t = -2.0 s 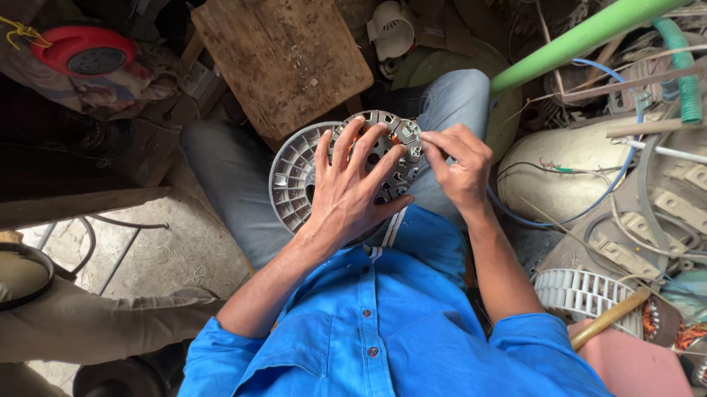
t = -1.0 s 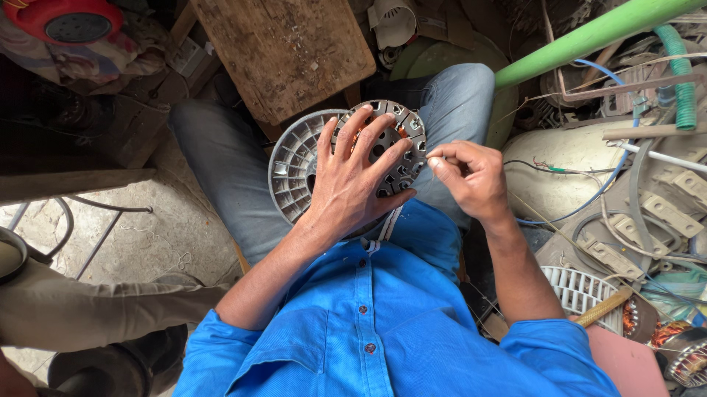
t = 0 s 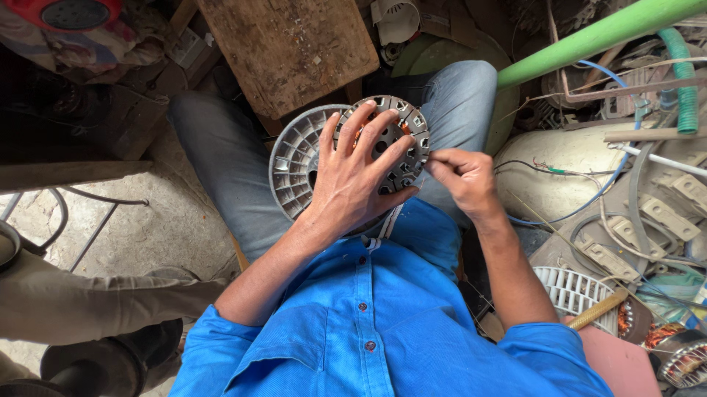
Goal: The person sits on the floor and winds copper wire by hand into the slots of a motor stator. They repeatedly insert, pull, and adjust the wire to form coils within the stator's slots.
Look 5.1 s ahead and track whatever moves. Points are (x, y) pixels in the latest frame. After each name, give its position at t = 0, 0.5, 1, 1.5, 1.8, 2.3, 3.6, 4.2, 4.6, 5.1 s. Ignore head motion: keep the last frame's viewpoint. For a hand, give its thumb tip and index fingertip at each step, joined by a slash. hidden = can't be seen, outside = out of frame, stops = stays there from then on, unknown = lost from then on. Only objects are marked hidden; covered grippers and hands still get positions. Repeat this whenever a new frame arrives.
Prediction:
thin copper winding wire: (426, 161) (431, 160) (411, 130) (427, 128) (426, 130) (428, 155) (425, 159) (413, 161) (404, 127) (414, 129)
right hand: (430, 164)/(424, 159) (439, 164)/(435, 159) (417, 131)/(422, 123) (433, 129)/(437, 124) (435, 136)/(435, 130) (420, 165)/(414, 154) (431, 160)/(432, 159) (423, 166)/(418, 160) (412, 129)/(414, 122) (422, 130)/(424, 123)

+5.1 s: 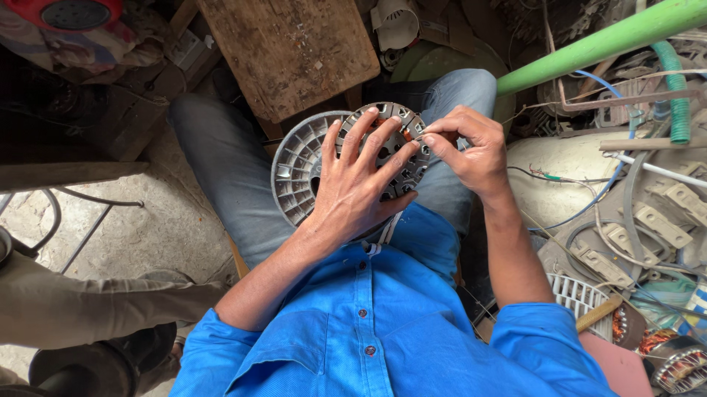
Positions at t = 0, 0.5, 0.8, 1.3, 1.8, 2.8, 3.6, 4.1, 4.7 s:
thin copper winding wire: (419, 136) (426, 137) (428, 163) (415, 168) (414, 130) (430, 158) (431, 161) stops
right hand: (427, 137)/(429, 131) (418, 147)/(415, 140) (433, 168)/(434, 164) (423, 172)/(423, 168) (421, 128)/(423, 121) (412, 159)/(409, 150) (436, 167)/(435, 161) (425, 173)/(432, 174) (438, 167)/(435, 160)

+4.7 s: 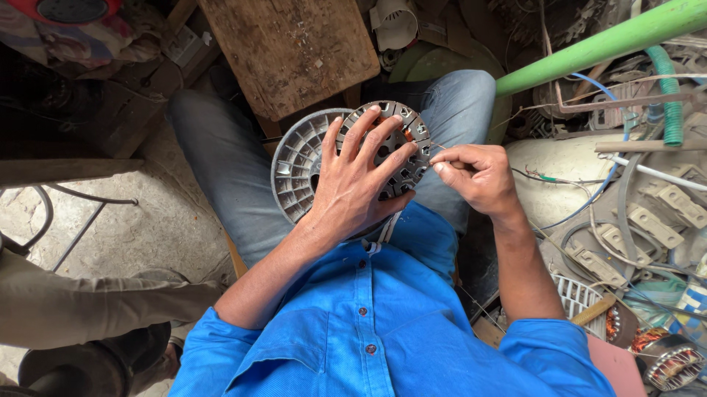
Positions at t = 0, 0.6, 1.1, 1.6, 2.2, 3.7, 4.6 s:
thin copper winding wire: (430, 163) (408, 135) (417, 133) (432, 140) (430, 160) (421, 135) (427, 137)
left hand: (408, 198)/(415, 146) (410, 198)/(404, 137) (409, 198)/(417, 142) stops
right hand: (439, 167)/(435, 160) (413, 139)/(415, 134) (422, 135)/(427, 130) (439, 144)/(440, 139) (416, 168)/(411, 155) (430, 136)/(431, 131) (425, 140)/(422, 136)

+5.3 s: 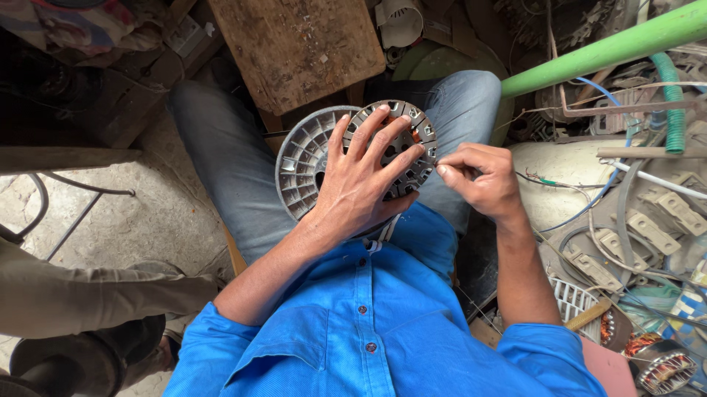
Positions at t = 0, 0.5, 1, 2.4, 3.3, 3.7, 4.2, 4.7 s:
thin copper winding wire: (436, 165) (430, 166) (418, 133) (435, 168) (416, 132) (435, 140) (438, 164) (436, 167)
right hand: (441, 168)/(441, 165) (438, 168)/(439, 165) (424, 132)/(433, 127) (442, 174)/(442, 169) (423, 131)/(427, 125) (438, 142)/(445, 137) (422, 167)/(417, 158) (444, 172)/(441, 166)

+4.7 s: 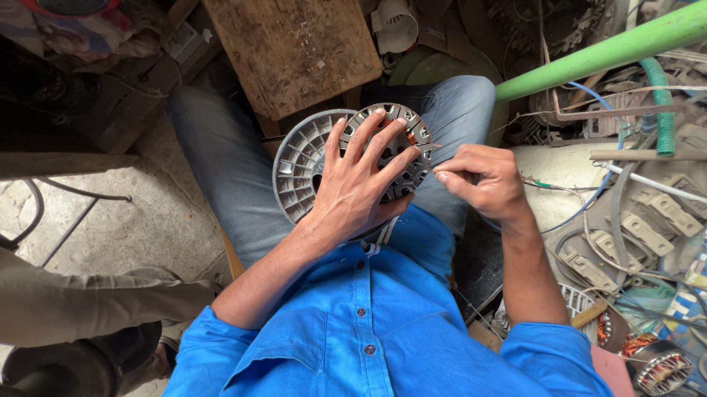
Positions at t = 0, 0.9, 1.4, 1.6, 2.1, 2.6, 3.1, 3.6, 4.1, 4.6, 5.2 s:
thin copper winding wire: (432, 170) (414, 131) (431, 142) (429, 141) (433, 165) (415, 168) (411, 135) (426, 139) (429, 141) (433, 165) (417, 167)
right hand: (440, 175)/(438, 169) (419, 132)/(423, 125) (438, 147)/(441, 140) (438, 145)/(437, 139) (435, 172)/(438, 170) (424, 172)/(422, 164) (417, 137)/(418, 130) (435, 141)/(434, 136) (439, 146)/(437, 143) (425, 169)/(430, 166) (426, 169)/(425, 164)

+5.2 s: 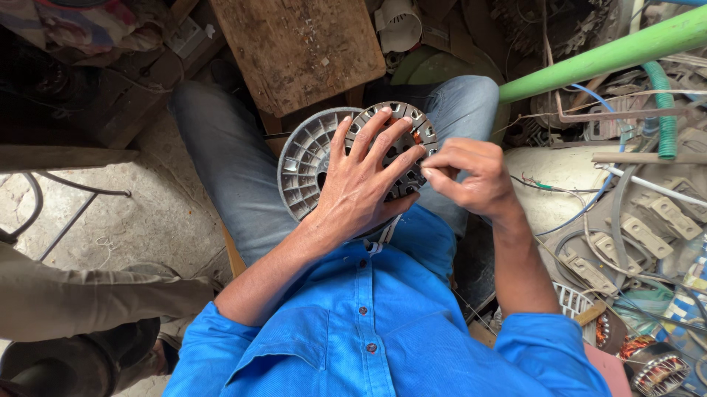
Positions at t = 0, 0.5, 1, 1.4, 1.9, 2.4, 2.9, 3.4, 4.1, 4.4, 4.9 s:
thin copper winding wire: (421, 167) (421, 139) (435, 140) (433, 160) (432, 154) (434, 151) (433, 156) (431, 161) (431, 163) (429, 163) (414, 142)
right hand: (430, 169)/(429, 164) (426, 143)/(431, 137) (438, 143)/(441, 139) (435, 160)/(430, 141) (436, 162)/(438, 155) (440, 155)/(439, 153) (438, 161)/(440, 158) (433, 168)/(431, 162) (437, 167)/(438, 165) (435, 163)/(440, 162) (415, 148)/(426, 139)

